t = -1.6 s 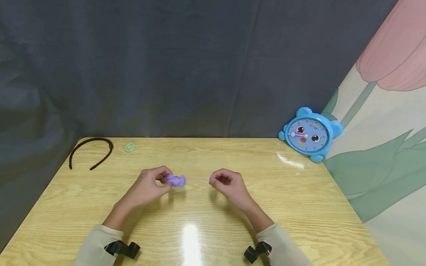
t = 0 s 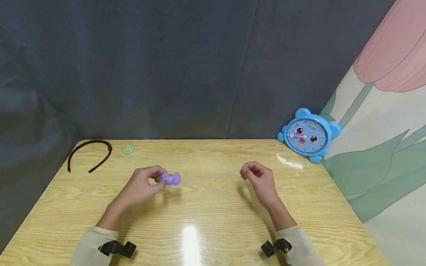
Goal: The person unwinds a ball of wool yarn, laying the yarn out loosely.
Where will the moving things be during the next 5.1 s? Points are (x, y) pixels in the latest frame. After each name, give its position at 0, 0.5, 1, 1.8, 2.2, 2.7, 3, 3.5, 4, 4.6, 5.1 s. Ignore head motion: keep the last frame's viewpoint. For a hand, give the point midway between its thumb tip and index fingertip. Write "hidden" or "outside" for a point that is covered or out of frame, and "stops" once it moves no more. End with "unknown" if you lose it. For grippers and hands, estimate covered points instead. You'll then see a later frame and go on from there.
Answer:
purple ball of yarn: (170, 179) (168, 178) (165, 176) (162, 175) (159, 174) (158, 173) (155, 171) (150, 168) (147, 169) (140, 164) (157, 171)
left hand: (172, 181) (169, 179) (165, 178) (162, 176) (160, 175) (158, 174) (155, 172) (151, 169) (147, 169) (142, 165) (157, 173)
right hand: (248, 170) (256, 165) (268, 160) (286, 156) (293, 155) (302, 154) (304, 154) (309, 155) (318, 155) (329, 160) (314, 164)

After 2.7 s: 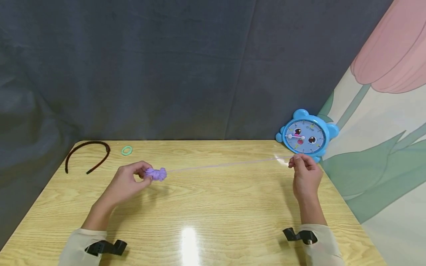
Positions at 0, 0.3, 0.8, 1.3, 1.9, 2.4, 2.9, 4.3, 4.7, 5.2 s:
purple ball of yarn: (156, 174) (154, 172) (148, 169) (145, 170) (138, 165) (155, 172) (166, 166) stops
left hand: (156, 175) (154, 173) (149, 170) (146, 170) (140, 166) (156, 174) (167, 168) stops
right hand: (300, 154) (302, 155) (307, 156) (316, 156) (327, 161) (312, 164) (275, 156) (175, 180) (185, 175) (203, 166)

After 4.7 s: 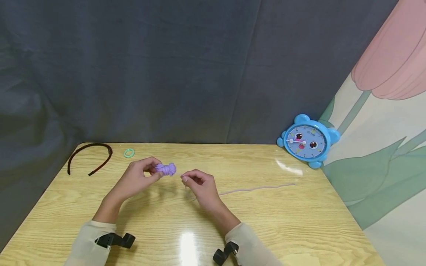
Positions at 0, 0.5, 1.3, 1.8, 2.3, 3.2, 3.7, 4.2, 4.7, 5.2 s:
purple ball of yarn: (166, 169) (169, 170) (167, 170) (166, 170) (164, 169) (161, 169) (161, 169) (159, 168) (158, 168) (153, 164)
left hand: (167, 172) (169, 171) (167, 171) (166, 171) (164, 171) (163, 170) (163, 170) (160, 169) (159, 168) (154, 165)
right hand: (187, 178) (205, 169) (227, 169) (236, 165) (241, 162) (263, 154) (276, 151) (287, 150) (296, 151) (299, 152)

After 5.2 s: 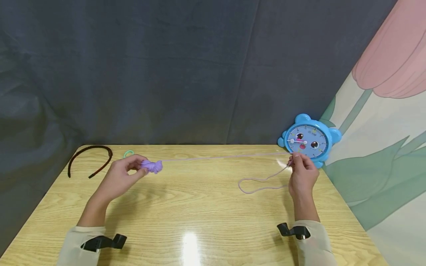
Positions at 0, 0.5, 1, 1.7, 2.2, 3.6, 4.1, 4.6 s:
purple ball of yarn: (152, 166) (150, 167) (150, 174) (159, 174) (164, 175) stops
left hand: (153, 166) (151, 167) (150, 175) (159, 175) (164, 176) stops
right hand: (299, 152) (305, 154) (311, 154) (307, 157) (287, 152) (196, 175) (187, 182) (199, 177)

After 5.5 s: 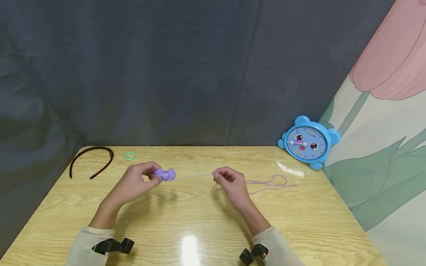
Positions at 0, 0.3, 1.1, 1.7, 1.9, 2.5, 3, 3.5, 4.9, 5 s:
purple ball of yarn: (165, 175) (165, 175) (163, 177) (162, 176) (161, 175) (160, 173) (159, 173) (156, 171) (152, 167) (150, 166)
left hand: (166, 178) (166, 177) (164, 180) (163, 179) (161, 178) (160, 177) (160, 176) (158, 174) (153, 170) (152, 169)
right hand: (219, 175) (226, 172) (242, 163) (253, 159) (257, 158) (265, 157) (274, 154) (282, 153) (302, 150) (303, 150)

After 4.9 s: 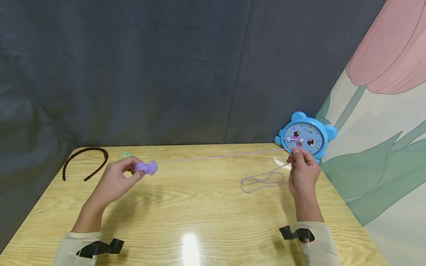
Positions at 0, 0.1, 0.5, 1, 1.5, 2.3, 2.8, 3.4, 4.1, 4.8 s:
purple ball of yarn: (146, 168) (145, 166) (143, 168) (137, 164) (130, 160) (122, 163) (121, 161) (148, 168) stops
left hand: (148, 170) (147, 170) (145, 170) (139, 166) (132, 163) (122, 164) (124, 163) (150, 170) stops
right hand: (299, 147) (300, 147) (305, 147) (315, 148) (320, 149) (330, 154) (328, 155) (304, 149) (215, 165) (173, 186)

